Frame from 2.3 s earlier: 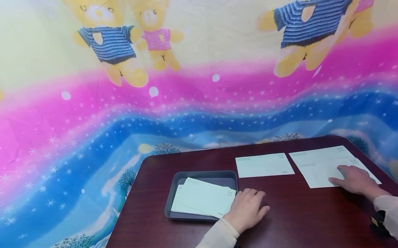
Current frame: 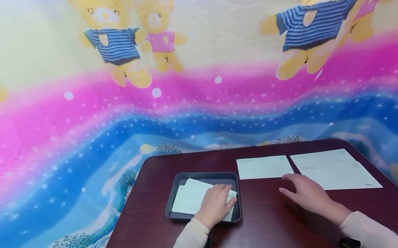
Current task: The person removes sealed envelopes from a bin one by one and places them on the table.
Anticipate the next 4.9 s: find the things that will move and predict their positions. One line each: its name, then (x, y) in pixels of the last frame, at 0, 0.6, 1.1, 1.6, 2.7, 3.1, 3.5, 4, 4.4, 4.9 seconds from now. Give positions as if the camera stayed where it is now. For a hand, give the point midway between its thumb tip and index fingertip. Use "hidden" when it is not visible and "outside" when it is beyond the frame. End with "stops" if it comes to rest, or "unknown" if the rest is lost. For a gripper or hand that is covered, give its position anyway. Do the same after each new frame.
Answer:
left hand: (236, 193) (226, 194) (218, 194) (210, 193) (196, 195) (193, 195) stops
right hand: (282, 184) (271, 188) (263, 194) (253, 196) (225, 203) (222, 201) (222, 203) (222, 201) (222, 192) (223, 186)

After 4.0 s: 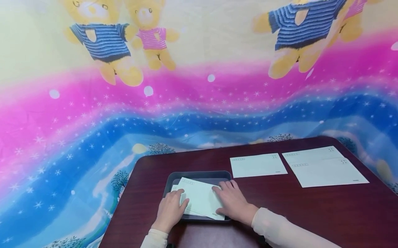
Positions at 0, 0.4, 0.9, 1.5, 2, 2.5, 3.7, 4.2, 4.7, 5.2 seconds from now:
pale green envelope: (201, 197) (201, 196) (202, 194) (204, 188) (208, 185) (213, 183) (226, 182) (232, 182) (239, 181) (248, 181)
left hand: (188, 196) (187, 196) (186, 196) (185, 192) (186, 190) (190, 188) (202, 190) (204, 190) (207, 190) (211, 190)
right hand: (216, 200) (215, 191) (216, 185) (219, 179) (223, 176) (229, 174) (245, 173) (250, 173) (258, 171) (267, 171)

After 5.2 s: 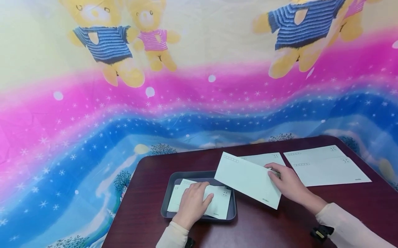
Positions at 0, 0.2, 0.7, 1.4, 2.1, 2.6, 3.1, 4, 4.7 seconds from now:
pale green envelope: (249, 180) (253, 180) (262, 181) (270, 182) (271, 185) (271, 184) (268, 181) (264, 177) (263, 176)
left hand: (213, 189) (215, 189) (220, 190) (223, 190) (228, 190) (231, 190) (232, 189) (236, 185) (235, 186)
right hand: (268, 170) (272, 170) (282, 171) (290, 171) (289, 176) (287, 174) (282, 171) (276, 167) (273, 167)

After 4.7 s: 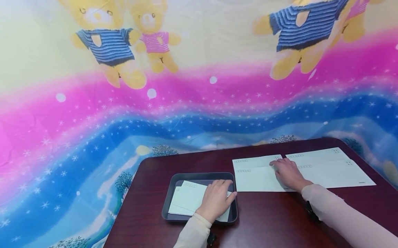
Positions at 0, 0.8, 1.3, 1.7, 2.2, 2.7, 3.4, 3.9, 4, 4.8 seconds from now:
left hand: (236, 188) (236, 188) (232, 186) (230, 186) (224, 187) (221, 188) (214, 189) (208, 189) (208, 190) (202, 193)
right hand: (275, 169) (274, 166) (272, 167) (265, 169) (258, 173) (251, 177) (244, 182) (239, 186) (237, 187) (226, 197)

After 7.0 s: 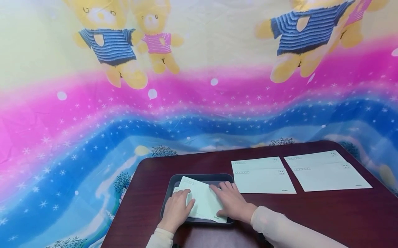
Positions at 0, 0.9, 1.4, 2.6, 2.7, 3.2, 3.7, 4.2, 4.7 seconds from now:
pale green envelope: (203, 200) (203, 196) (205, 193) (211, 187) (212, 186) (217, 185) (224, 184) (232, 185) (239, 188)
left hand: (194, 196) (193, 195) (192, 194) (193, 191) (194, 191) (196, 191) (198, 192) (201, 194) (203, 195)
right hand: (214, 202) (216, 188) (217, 185) (225, 180) (227, 179) (232, 178) (240, 177) (248, 178) (256, 181)

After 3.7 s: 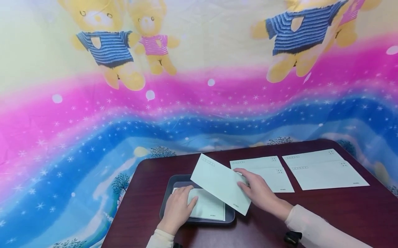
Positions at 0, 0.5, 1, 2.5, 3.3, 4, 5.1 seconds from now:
pale green envelope: (221, 184) (230, 184) (236, 187) (262, 193) (274, 198) (282, 201) (292, 204)
left hand: (197, 192) (199, 194) (201, 195) (210, 196) (218, 196) (224, 197) (232, 198)
right hand: (237, 177) (246, 177) (253, 180) (279, 185) (290, 189) (297, 191) (307, 192)

